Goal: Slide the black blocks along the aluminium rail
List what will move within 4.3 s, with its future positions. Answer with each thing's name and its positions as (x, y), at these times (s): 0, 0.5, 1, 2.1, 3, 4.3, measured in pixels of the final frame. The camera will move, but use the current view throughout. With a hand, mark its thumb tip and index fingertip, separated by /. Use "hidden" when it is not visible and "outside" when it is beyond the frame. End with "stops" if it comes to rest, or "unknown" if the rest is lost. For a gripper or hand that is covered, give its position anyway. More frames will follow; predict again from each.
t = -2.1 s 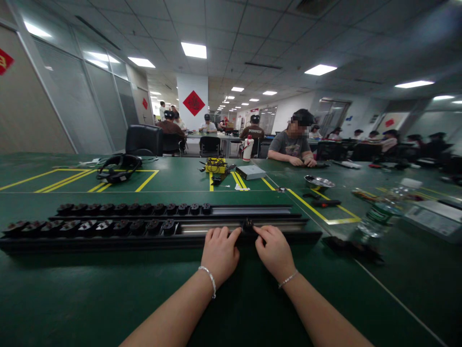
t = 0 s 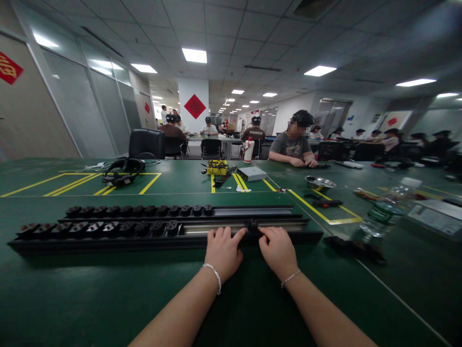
left hand: (239, 250)/(245, 230) (239, 251)/(245, 230) (239, 251)/(246, 231) (239, 251)/(246, 230) (249, 251)/(251, 232) (248, 251)/(252, 231)

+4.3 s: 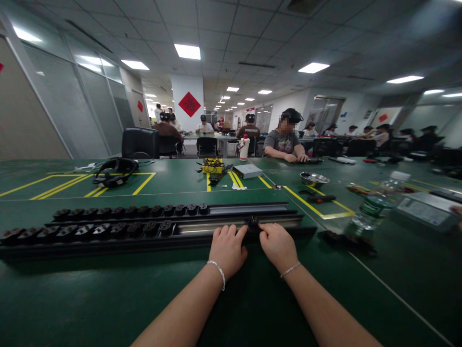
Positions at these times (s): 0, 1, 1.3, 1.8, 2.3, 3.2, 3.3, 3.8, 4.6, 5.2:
right hand: (266, 230)/(256, 226) (260, 229)/(258, 229) (255, 227)/(261, 229) (255, 226)/(262, 229) (256, 226)/(262, 229) (258, 225)/(263, 230) stops

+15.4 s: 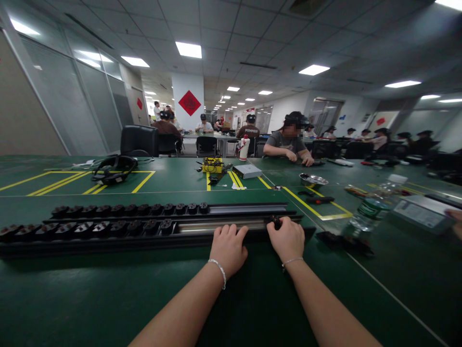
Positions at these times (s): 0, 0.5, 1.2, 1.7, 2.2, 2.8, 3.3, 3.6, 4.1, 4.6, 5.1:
black sliding block: (276, 223) (277, 223) (280, 222) (282, 223) (282, 223) (283, 222) stops
right hand: (273, 223)/(277, 224) (274, 224)/(279, 224) (275, 224)/(279, 226) (278, 224)/(282, 227) (278, 224)/(283, 228) (278, 224)/(283, 228) (280, 223)/(285, 228) stops

